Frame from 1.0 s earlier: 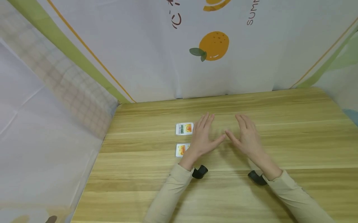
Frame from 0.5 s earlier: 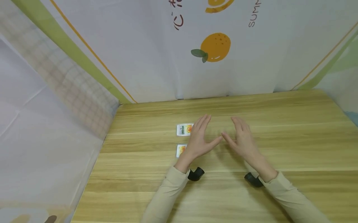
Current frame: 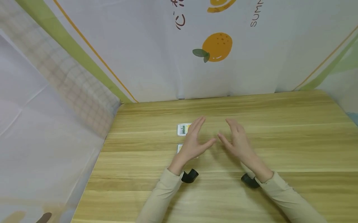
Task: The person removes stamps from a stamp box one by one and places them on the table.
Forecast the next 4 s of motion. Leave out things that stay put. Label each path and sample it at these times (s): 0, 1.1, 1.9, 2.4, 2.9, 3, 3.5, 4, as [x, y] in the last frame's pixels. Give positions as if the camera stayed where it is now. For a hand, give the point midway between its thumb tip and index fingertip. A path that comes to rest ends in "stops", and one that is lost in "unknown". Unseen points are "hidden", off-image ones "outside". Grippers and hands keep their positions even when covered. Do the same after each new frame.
left hand: [208, 129] [191, 133] [178, 139] [175, 146] stops
right hand: [221, 128] [207, 134] [197, 138] [191, 144] [189, 147] stops

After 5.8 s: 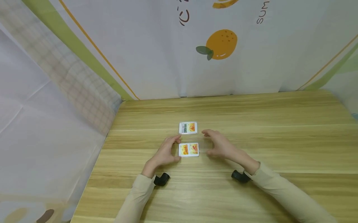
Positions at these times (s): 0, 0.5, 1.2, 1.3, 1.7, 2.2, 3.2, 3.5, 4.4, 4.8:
clear plastic box lid: [201, 143] [207, 142] [216, 142] [217, 142] [221, 143] [225, 146] [232, 147] [235, 147] [241, 148] [242, 149]
right hand: [202, 143] [208, 141] [218, 140] [218, 140] [222, 140] [228, 144] [235, 145] [238, 146] [244, 147] [244, 147]

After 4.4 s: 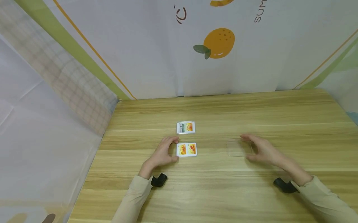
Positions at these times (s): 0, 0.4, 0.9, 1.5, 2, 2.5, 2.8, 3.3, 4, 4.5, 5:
right hand: [241, 147] [242, 147] [241, 147] [241, 146] [237, 143] [230, 142] [226, 142] [219, 144] [211, 143] [205, 143] [200, 143]

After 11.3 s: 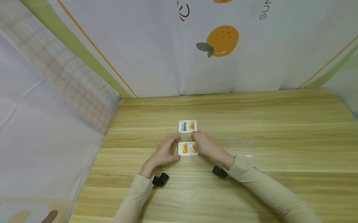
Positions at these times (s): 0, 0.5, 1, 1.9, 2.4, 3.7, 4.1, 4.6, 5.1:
yellow and orange stamp: [194, 147] [194, 148] [194, 148] [195, 147] [196, 146] [205, 143] [207, 141] [212, 141] [215, 140]
right hand: [192, 144] [193, 146] [193, 146] [193, 142] [194, 141] [202, 137] [206, 137] [210, 136] [214, 136]

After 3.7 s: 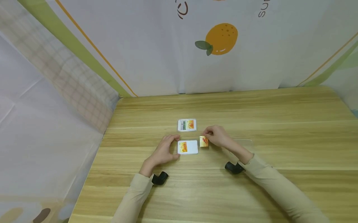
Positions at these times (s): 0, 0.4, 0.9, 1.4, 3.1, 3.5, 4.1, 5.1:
yellow and orange stamp: [204, 141] [207, 140] [211, 139] [215, 139] [221, 145] stops
right hand: [202, 136] [205, 135] [209, 135] [213, 134] [220, 140] [221, 140] [220, 139] [210, 139]

